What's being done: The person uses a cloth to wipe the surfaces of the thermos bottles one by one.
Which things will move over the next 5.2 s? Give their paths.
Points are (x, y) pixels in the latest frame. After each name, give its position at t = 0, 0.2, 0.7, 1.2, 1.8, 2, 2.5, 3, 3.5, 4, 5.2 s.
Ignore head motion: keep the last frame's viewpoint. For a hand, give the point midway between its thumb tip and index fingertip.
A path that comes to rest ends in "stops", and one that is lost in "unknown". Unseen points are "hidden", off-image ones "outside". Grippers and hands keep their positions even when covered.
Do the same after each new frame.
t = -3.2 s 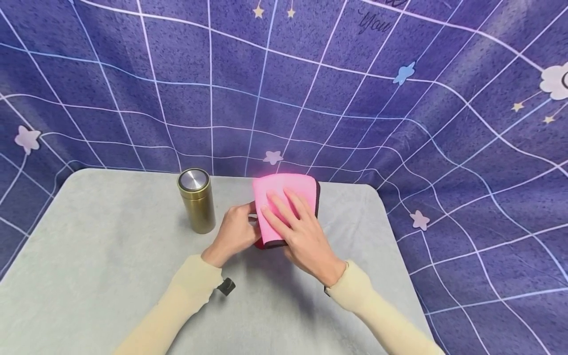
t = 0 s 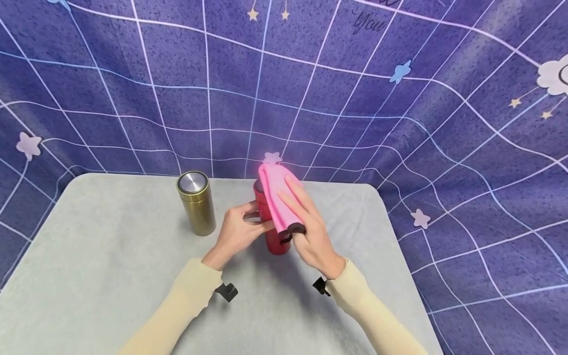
red thermos bottle: (269, 220) (270, 212) (261, 212) (265, 212) (263, 206) (260, 203) (260, 199) (263, 202) stops
pink cloth with black trim: (281, 199) (294, 201) (307, 222) (297, 233) (293, 236) (288, 239) (279, 240) (281, 240) (292, 230) (290, 210) (303, 234)
left hand: (266, 214) (264, 211) (252, 212) (253, 215) (251, 209) (248, 207) (250, 208) (254, 214) (254, 215) (255, 214) (253, 208)
right hand: (283, 208) (293, 201) (307, 215) (295, 222) (286, 218) (289, 215) (287, 214) (290, 216) (291, 212) (282, 215) (310, 216)

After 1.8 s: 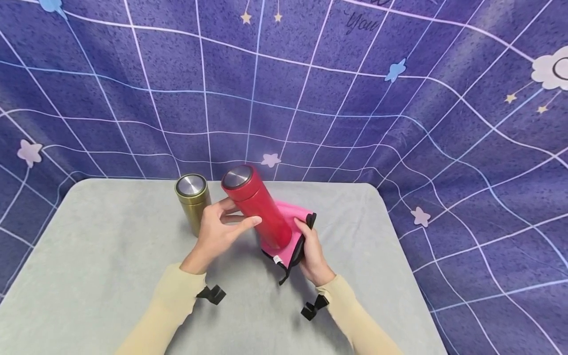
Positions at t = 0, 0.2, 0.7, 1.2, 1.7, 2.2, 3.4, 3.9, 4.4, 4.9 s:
red thermos bottle: (258, 207) (255, 204) (255, 199) (258, 202) (256, 202) (255, 204) (261, 204) (265, 207) (285, 203) (299, 200)
pink cloth with black trim: (292, 237) (287, 240) (278, 241) (280, 241) (291, 231) (288, 211) (302, 235) (320, 244) (341, 241) (354, 232)
left hand: (249, 210) (245, 208) (248, 209) (252, 215) (252, 217) (253, 216) (251, 209) (258, 209) (278, 202) (294, 199)
right hand: (284, 219) (287, 216) (285, 215) (288, 217) (289, 212) (280, 216) (308, 217) (330, 228) (349, 227) (361, 219)

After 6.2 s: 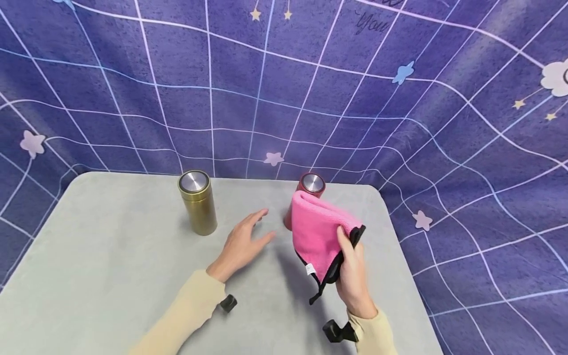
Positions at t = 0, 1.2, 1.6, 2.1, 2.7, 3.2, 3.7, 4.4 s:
pink cloth with black trim: (319, 236) (255, 220) (249, 211) (249, 205) (251, 204) (251, 206) (243, 209) (231, 204)
left hand: (265, 220) (181, 227) (170, 213) (175, 186) (190, 184) (192, 188) stops
right hand: (327, 224) (258, 210) (251, 202) (250, 194) (252, 194) (253, 196) (244, 205) (220, 208)

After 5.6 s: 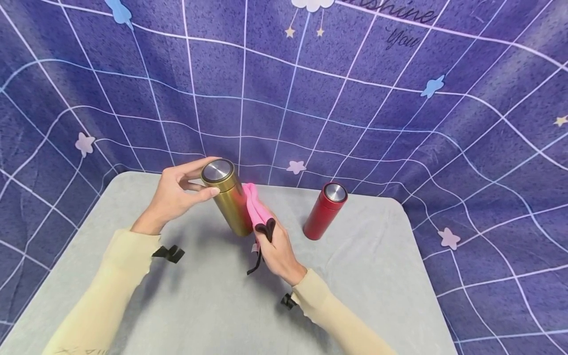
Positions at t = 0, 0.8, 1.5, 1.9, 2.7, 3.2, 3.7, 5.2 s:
gold thermos bottle: (230, 198) (228, 195) (236, 203) (237, 207) (245, 211) (237, 204) (241, 189) (234, 198)
pink cloth with black trim: (258, 213) (260, 216) (260, 210) (261, 205) (262, 201) (260, 219) (259, 227) (255, 263)
left hand: (212, 175) (209, 171) (222, 181) (225, 186) (231, 186) (230, 180) (231, 177) (219, 165)
right hand: (249, 213) (251, 215) (250, 210) (251, 210) (254, 203) (248, 229) (245, 242) (243, 277)

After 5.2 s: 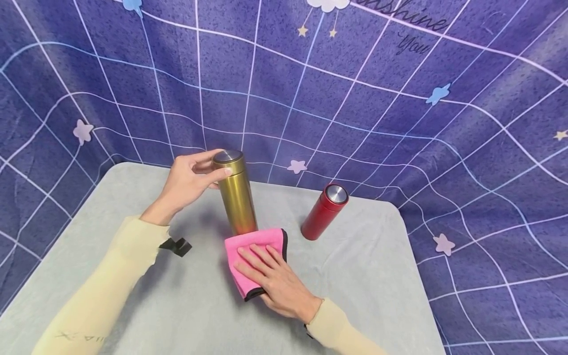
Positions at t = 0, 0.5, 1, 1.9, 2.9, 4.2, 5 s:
gold thermos bottle: (237, 195) (238, 195) (240, 195) (239, 210) (249, 222) (249, 218) (247, 215)
pink cloth with black trim: (255, 260) (249, 250) (261, 247) (283, 205) (276, 188) (273, 214) (271, 235)
left hand: (223, 160) (227, 166) (228, 171) (227, 179) (237, 196) (234, 188) (229, 179)
right hand: (242, 275) (243, 260) (267, 229) (298, 189) (278, 178) (258, 205) (258, 217)

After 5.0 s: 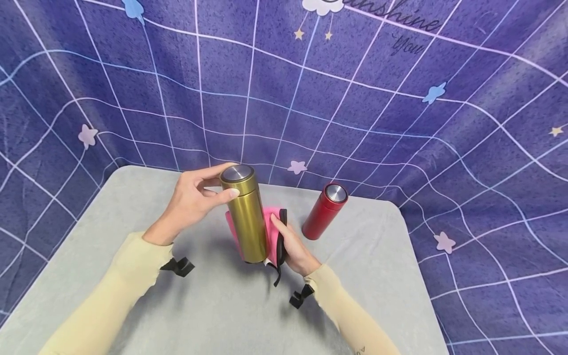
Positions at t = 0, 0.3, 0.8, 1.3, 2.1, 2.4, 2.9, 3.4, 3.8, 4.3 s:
gold thermos bottle: (247, 214) (245, 212) (243, 214) (245, 221) (238, 187) (239, 186) (239, 187) (238, 206) (239, 215) (237, 208)
pink cloth with black trim: (272, 235) (270, 241) (276, 236) (276, 211) (254, 226) (248, 226) (243, 228) (241, 247) (246, 264) (244, 253)
right hand: (258, 217) (261, 221) (271, 223) (266, 219) (229, 245) (226, 250) (219, 253) (225, 279) (230, 296) (227, 279)

